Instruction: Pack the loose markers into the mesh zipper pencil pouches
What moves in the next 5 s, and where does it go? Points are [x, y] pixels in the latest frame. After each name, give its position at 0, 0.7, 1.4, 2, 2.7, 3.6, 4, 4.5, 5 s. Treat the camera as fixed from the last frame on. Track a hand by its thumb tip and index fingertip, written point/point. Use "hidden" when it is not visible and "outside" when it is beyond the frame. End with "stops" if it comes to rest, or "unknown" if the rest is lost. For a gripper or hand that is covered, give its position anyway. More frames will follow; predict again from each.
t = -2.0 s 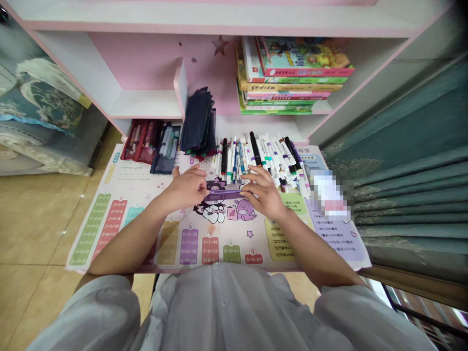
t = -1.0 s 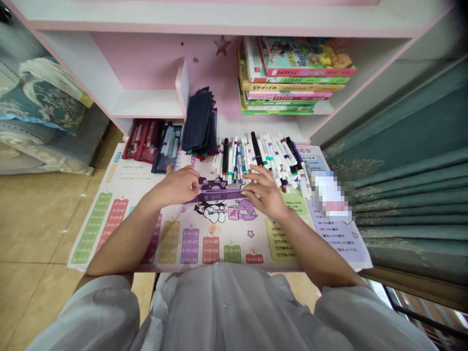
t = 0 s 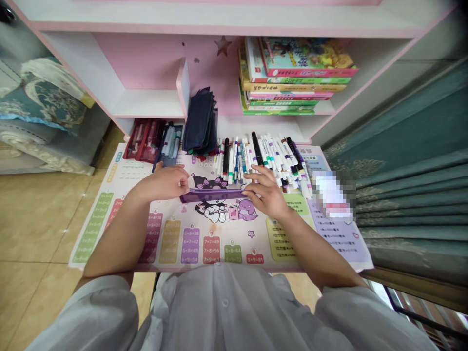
purple mesh zipper pouch: [212, 195] [211, 195] [210, 195] [208, 200] [206, 210] [212, 197] stops
white marker with dark purple band: hidden hidden hidden hidden hidden [236, 156] [230, 158] [212, 191] [210, 188]
right hand: [243, 191]/[244, 194] [243, 191]/[244, 194] [243, 191]/[244, 194] [243, 193]/[243, 194] [223, 180]/[223, 172] [235, 162]/[238, 160] [230, 168]/[231, 176] [212, 202]/[213, 200] [207, 195]/[208, 198]

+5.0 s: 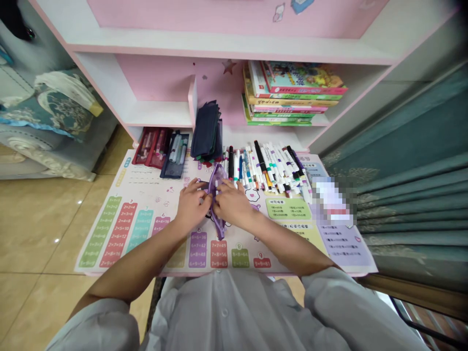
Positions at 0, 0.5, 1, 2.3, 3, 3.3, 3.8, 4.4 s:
black marker with red end: [231, 163] [231, 163] [232, 165] [217, 187] [219, 195] stops
blue pen: [241, 169] [241, 169] [241, 169] [241, 169] [241, 169] [242, 167] [245, 166] [218, 190]
right hand: [215, 199]/[215, 202] [227, 173]/[234, 174] [232, 175]/[236, 172] [215, 204]/[216, 199] [245, 172]/[247, 173] [242, 174]/[247, 172] [243, 172]/[245, 173] [220, 200]/[222, 203]

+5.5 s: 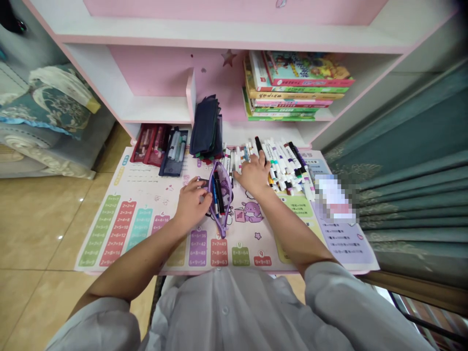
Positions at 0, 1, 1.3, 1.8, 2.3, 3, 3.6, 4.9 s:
white marker with green band: [238, 161] [238, 164] [239, 165] [218, 188] [217, 195] stops
white marker with magenta band: hidden hidden hidden hidden hidden [243, 163] [240, 162] [221, 189]
right hand: [236, 170]/[242, 168] [237, 173]/[242, 171] [237, 170]/[240, 172] [217, 192]/[221, 195] [227, 176]/[228, 181] [240, 171]/[245, 168] [239, 173]/[243, 175] [236, 172]/[236, 174]

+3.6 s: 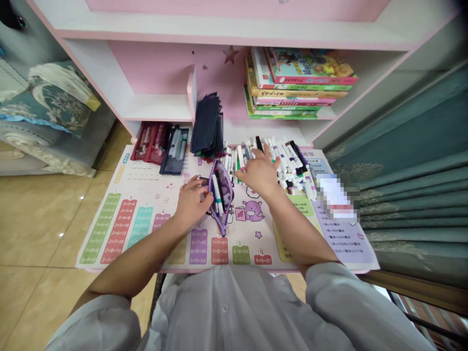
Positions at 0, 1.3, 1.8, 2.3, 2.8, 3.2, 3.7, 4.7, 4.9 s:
white marker with magenta band: [241, 161] [222, 188] stops
white marker with teal band: hidden [235, 160] [235, 163] [237, 163] [217, 189] [217, 186] [218, 192] stops
right hand: [240, 172]/[244, 174] [237, 171]/[237, 172] [232, 174]/[240, 172] [236, 173]/[239, 176] [225, 200]/[227, 202] [218, 195]/[220, 190] [250, 161]/[253, 161] [250, 167]/[257, 166] [244, 172]/[248, 177]

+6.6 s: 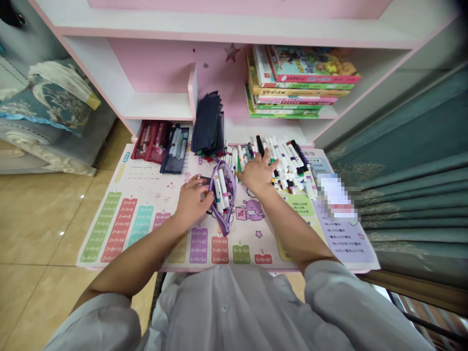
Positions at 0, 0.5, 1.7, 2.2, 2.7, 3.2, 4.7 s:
purple mesh zipper pouch: [223, 196] [224, 196] [221, 195] [223, 195] [223, 195] [222, 196] [208, 208]
white marker with colored tip: [244, 161] [242, 163] [222, 183] [222, 184] [222, 184] [222, 184] hidden
slim white marker: hidden hidden hidden [235, 161] [236, 163] [232, 172] hidden
right hand: [240, 171]/[248, 166] [238, 173]/[244, 171] [226, 191]/[229, 189] [235, 172]/[241, 170] [237, 172]/[243, 169] [234, 182]/[238, 185] [225, 194]/[221, 201]

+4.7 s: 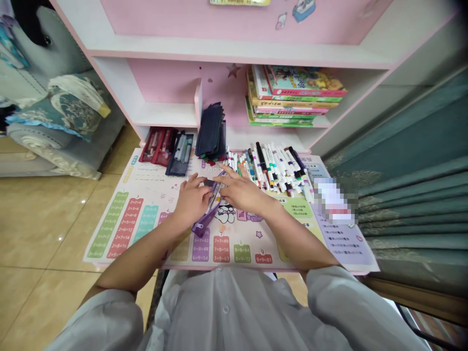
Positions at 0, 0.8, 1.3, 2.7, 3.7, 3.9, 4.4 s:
purple mesh zipper pouch: [211, 208] [218, 199] [227, 194] [237, 191] stops
left hand: [209, 193]/[212, 197] [206, 206]/[205, 192] [206, 192]/[208, 194] [208, 201]/[208, 203] stops
right hand: [227, 194]/[224, 201] [237, 200]/[239, 206] [235, 198]/[235, 198] [212, 199]/[213, 200] [217, 195]/[217, 201] stops

